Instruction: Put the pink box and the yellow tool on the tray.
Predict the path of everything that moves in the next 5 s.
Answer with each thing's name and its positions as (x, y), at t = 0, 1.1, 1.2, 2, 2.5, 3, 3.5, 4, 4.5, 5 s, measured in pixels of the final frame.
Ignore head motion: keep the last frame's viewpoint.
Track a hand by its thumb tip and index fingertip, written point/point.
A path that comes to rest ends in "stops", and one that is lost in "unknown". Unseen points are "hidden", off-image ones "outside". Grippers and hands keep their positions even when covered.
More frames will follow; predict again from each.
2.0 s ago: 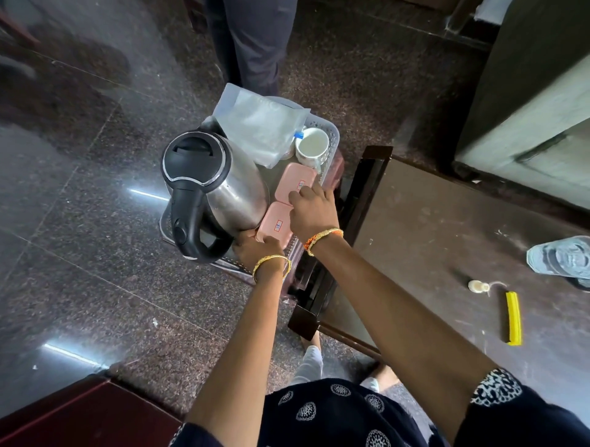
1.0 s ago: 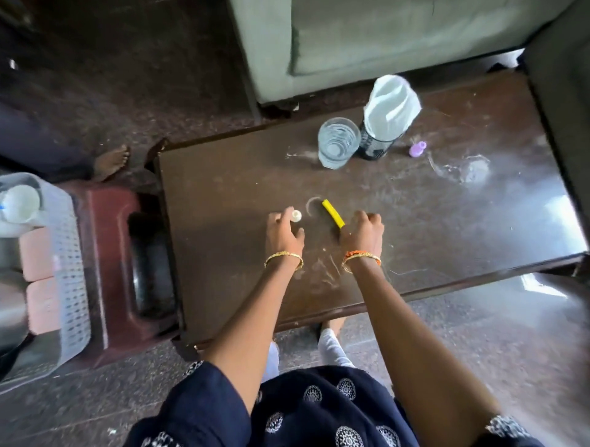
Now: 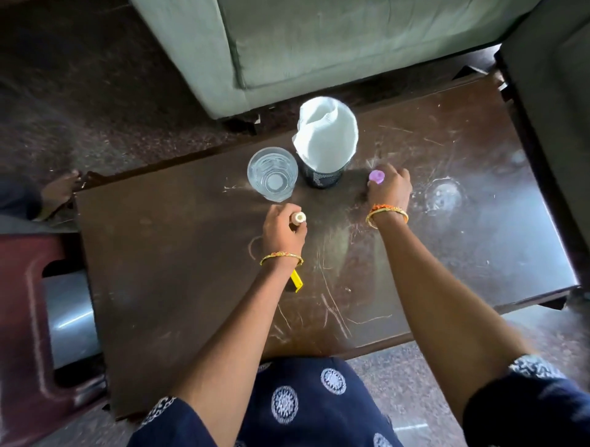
small cream bottle: (298, 218) outside outside outside stops
small purple bottle: (376, 177) outside outside outside outside stops
yellow stick tool: (295, 277) (295, 277) (295, 277) (295, 277) (295, 277) (280, 259) (198, 275) outside outside outside
left hand: (301, 224)/(301, 214) outside outside outside (9, 390)/(19, 377) (248, 287)/(253, 275) (204, 280)/(205, 278) outside outside outside
right hand: (378, 185)/(378, 173) outside outside outside (101, 338)/(102, 347) (287, 278)/(297, 264) (213, 294)/(215, 290) outside unknown

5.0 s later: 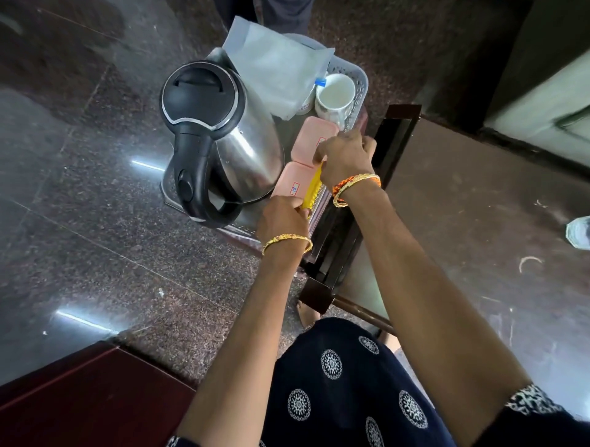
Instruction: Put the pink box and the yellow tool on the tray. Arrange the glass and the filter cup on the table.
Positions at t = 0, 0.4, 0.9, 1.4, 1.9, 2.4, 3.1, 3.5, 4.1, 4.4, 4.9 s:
yellow stick tool: (313, 188) (313, 198) (317, 191) (327, 195) hidden hidden hidden hidden hidden hidden hidden
clear drinking glass: (579, 233) (579, 233) (579, 233) (579, 233) (579, 233) (573, 219) (577, 234) (552, 291) (554, 284) stops
left hand: (304, 206)/(303, 202) (301, 206)/(303, 207) (304, 199)/(307, 196) (401, 222)/(399, 220) (589, 299)/(586, 280) outside outside outside outside outside outside
right hand: (334, 160)/(324, 156) (328, 170)/(321, 159) (325, 172)/(316, 166) (427, 224)/(415, 217) outside outside outside outside outside outside outside

